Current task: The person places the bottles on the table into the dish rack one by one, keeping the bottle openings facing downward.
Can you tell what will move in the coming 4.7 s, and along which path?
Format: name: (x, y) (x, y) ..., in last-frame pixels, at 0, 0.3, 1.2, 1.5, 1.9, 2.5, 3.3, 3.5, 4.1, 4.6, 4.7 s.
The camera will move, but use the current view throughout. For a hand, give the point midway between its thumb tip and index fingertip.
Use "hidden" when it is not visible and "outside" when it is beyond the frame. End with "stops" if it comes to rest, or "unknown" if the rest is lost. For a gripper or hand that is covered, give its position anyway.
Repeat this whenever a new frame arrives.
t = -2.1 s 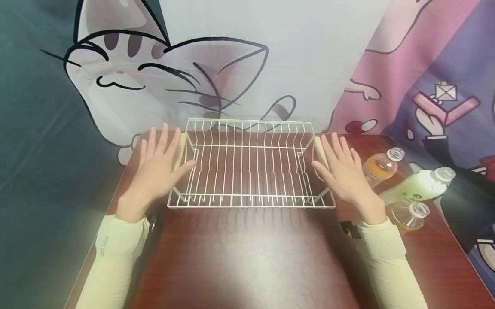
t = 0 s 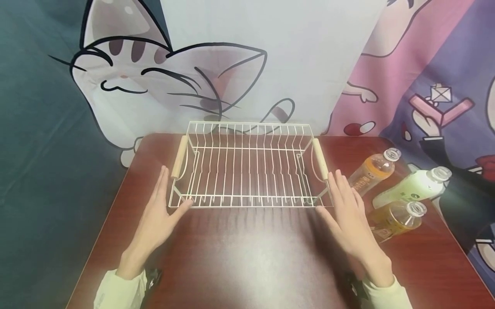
right hand: (324, 190) (329, 192) (438, 220) (444, 224) (419, 225) (398, 222) (395, 223) (396, 223) (399, 220) (397, 215) (395, 214)

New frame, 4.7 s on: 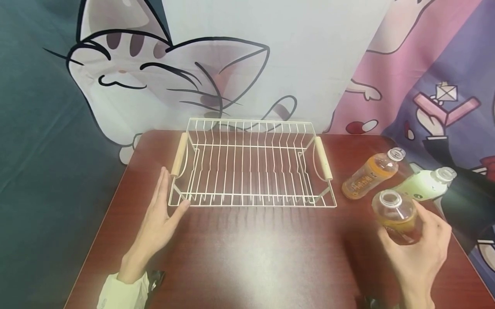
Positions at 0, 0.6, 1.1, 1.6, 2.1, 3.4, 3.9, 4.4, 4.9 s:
iced tea bottle with red and yellow label: (398, 219) (382, 211) (369, 210) (356, 208) (339, 210) (302, 222) (294, 222) (293, 222) (292, 219)
right hand: (399, 215) (384, 212) (365, 209) (354, 210) (341, 212) (302, 223) (296, 225) stops

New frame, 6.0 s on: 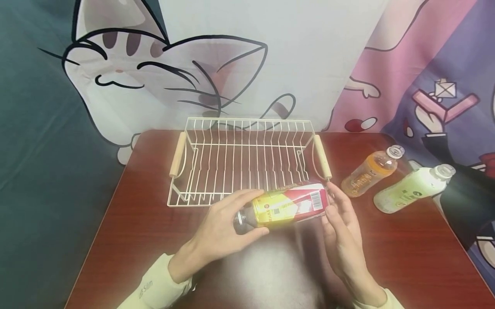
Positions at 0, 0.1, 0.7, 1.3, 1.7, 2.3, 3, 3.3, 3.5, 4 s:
iced tea bottle with red and yellow label: (284, 207) (283, 207) (282, 197) (274, 179) (265, 158) (240, 132) (211, 122) (208, 127) (206, 131) (206, 136)
left hand: (265, 212) (265, 212) (263, 208) (246, 198) (216, 194) (185, 184) stops
right hand: (328, 194) (325, 193) (308, 181) (298, 153) (282, 129) (249, 102) (220, 95) (213, 100) (208, 103) (206, 107)

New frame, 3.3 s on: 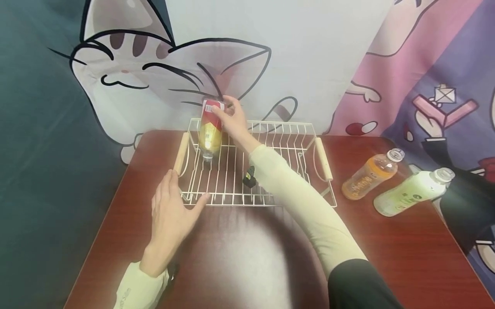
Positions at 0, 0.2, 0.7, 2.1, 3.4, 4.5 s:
iced tea bottle with red and yellow label: (211, 128) (210, 131) (209, 136) stops
right hand: (216, 101) (212, 105) (210, 108) (211, 112) (246, 92) (347, 181)

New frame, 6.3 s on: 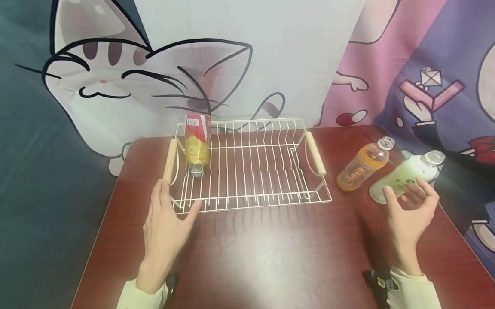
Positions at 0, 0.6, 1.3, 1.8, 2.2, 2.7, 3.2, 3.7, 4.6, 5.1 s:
pale green bottle: (406, 178) (412, 179) (415, 179) (416, 181) (422, 188) (420, 205) (406, 213) (394, 211) (325, 215) (312, 223)
left hand: (178, 190) (178, 190) (178, 191) (178, 191) (178, 191) (179, 190) (177, 189) (177, 189) (239, 205) (270, 230)
right hand: (405, 184) (416, 182) (414, 175) (416, 178) (419, 183) (411, 198) (394, 208) (380, 208) (327, 214) (312, 220)

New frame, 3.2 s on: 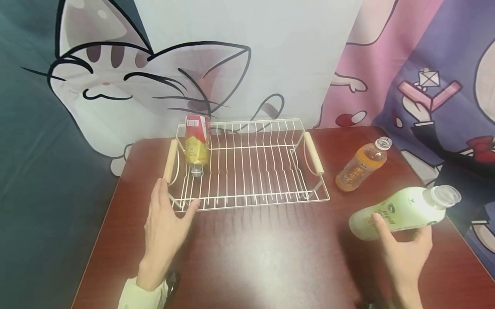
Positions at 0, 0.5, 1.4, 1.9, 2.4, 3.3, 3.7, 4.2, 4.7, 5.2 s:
pale green bottle: (402, 212) (389, 209) (320, 213) (307, 221) (297, 226) (291, 226) (289, 213) (291, 212) (287, 206) (281, 197)
left hand: (177, 189) (176, 189) (236, 203) (266, 228) (278, 234) (276, 235) (264, 228) (261, 228) (261, 226) (260, 223)
right hand: (391, 208) (377, 207) (324, 213) (309, 219) (299, 223) (298, 220) (360, 198) (329, 197) (322, 185) (303, 172)

